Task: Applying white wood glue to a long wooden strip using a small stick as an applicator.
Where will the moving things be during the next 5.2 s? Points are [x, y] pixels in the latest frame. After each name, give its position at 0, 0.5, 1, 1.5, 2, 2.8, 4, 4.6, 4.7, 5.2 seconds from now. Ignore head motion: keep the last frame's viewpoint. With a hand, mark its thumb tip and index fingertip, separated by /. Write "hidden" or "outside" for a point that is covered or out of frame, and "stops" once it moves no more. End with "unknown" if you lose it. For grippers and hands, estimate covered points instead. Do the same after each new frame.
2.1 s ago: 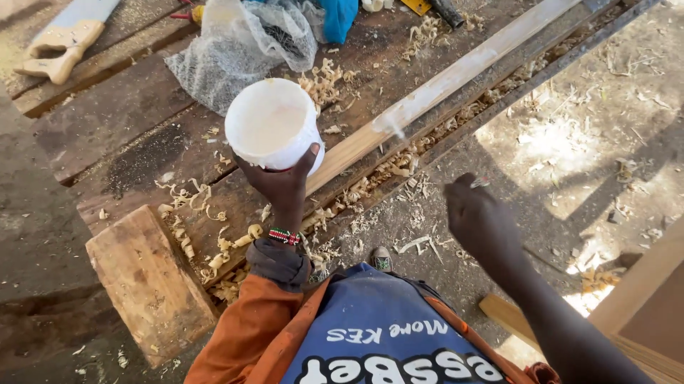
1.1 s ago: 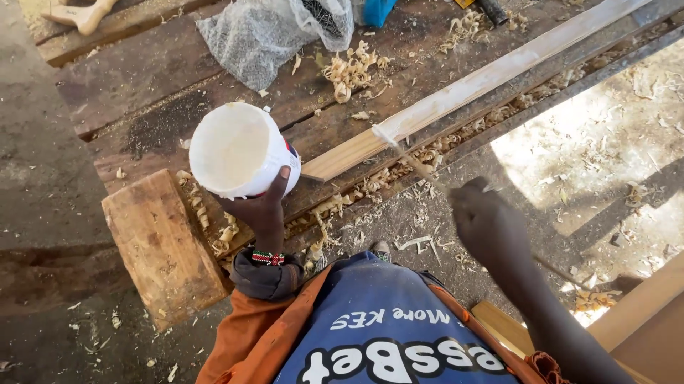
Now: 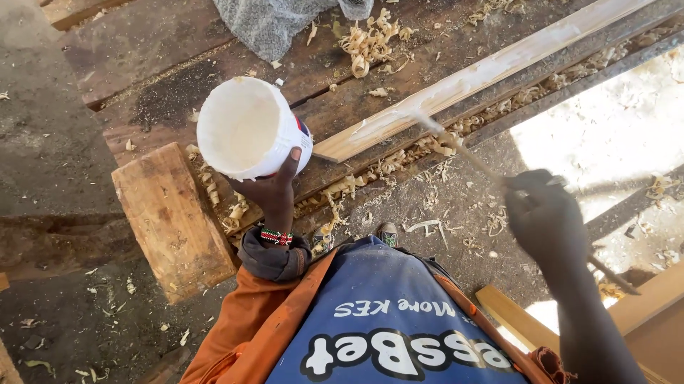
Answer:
white plastic glue tub: [253, 130] [249, 132] [236, 138] stops
thin applicator stick: [518, 196] [461, 205] [428, 225] [436, 214] [503, 190] [468, 210] [418, 224] [489, 209] [486, 208] [431, 232]
left hand: [293, 151]/[218, 142] [296, 150]/[218, 144] [283, 148]/[205, 151] [278, 149]/[206, 150] [272, 149]/[202, 153] [282, 144]/[210, 147] [278, 145]/[207, 145] [273, 147]/[204, 149] [269, 147]/[203, 151] [277, 144]/[210, 140]
right hand: [516, 192]/[498, 190] [451, 208]/[443, 200] [425, 227]/[416, 223] [416, 216]/[410, 210] [492, 181]/[488, 176] [456, 207]/[448, 201] [406, 219]/[397, 215] [476, 202]/[471, 197] [473, 204]/[472, 204] [426, 230]/[416, 226]

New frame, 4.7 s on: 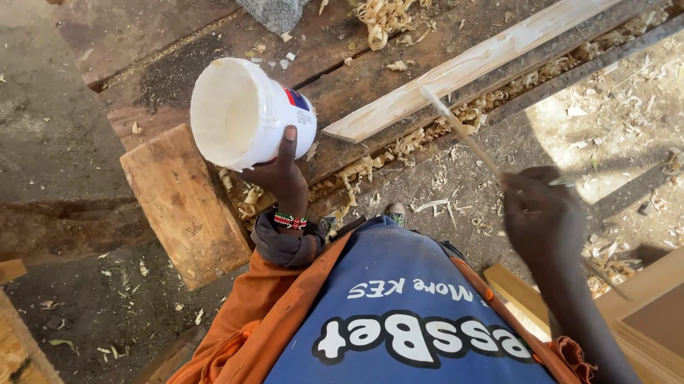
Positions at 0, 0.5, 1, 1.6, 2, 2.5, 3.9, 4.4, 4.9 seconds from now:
thin applicator stick: [519, 192] [460, 218] [538, 183] [620, 144] [605, 138] [542, 169] [498, 174] [562, 155] outside
left hand: [289, 130]/[218, 135] [296, 126]/[225, 124] [290, 130]/[223, 129] [294, 128]/[229, 130] [294, 129]/[228, 135] [291, 127]/[217, 133] [292, 127]/[220, 133] [305, 127]/[238, 123] [297, 121]/[237, 126]
right hand: [505, 187]/[504, 188] [454, 215]/[444, 212] [523, 180]/[517, 166] [605, 133]/[607, 124] [588, 130]/[584, 120] [525, 165]/[523, 159] [492, 174]/[486, 167] [547, 156]/[543, 147] [681, 76]/[676, 73]

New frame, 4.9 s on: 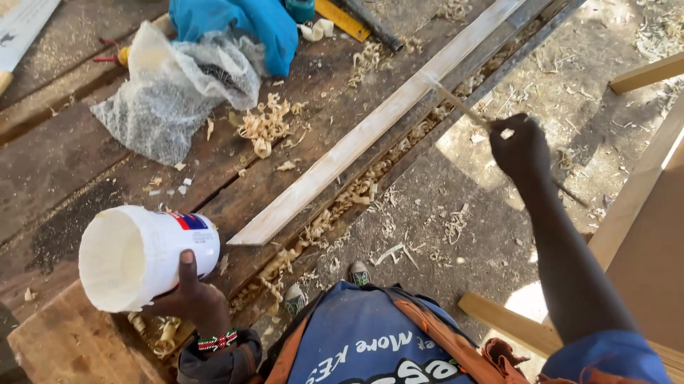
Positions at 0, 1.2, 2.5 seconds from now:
white plastic glue tub: [147, 256] [158, 254] [262, 252]
thin applicator stick: [502, 137] [529, 115] [418, 213]
left hand: [183, 253]/[119, 276] [191, 247]/[133, 272] [295, 273]/[198, 266]
right hand: [492, 129]/[489, 127] [511, 107]/[507, 107] [436, 215]/[423, 211]

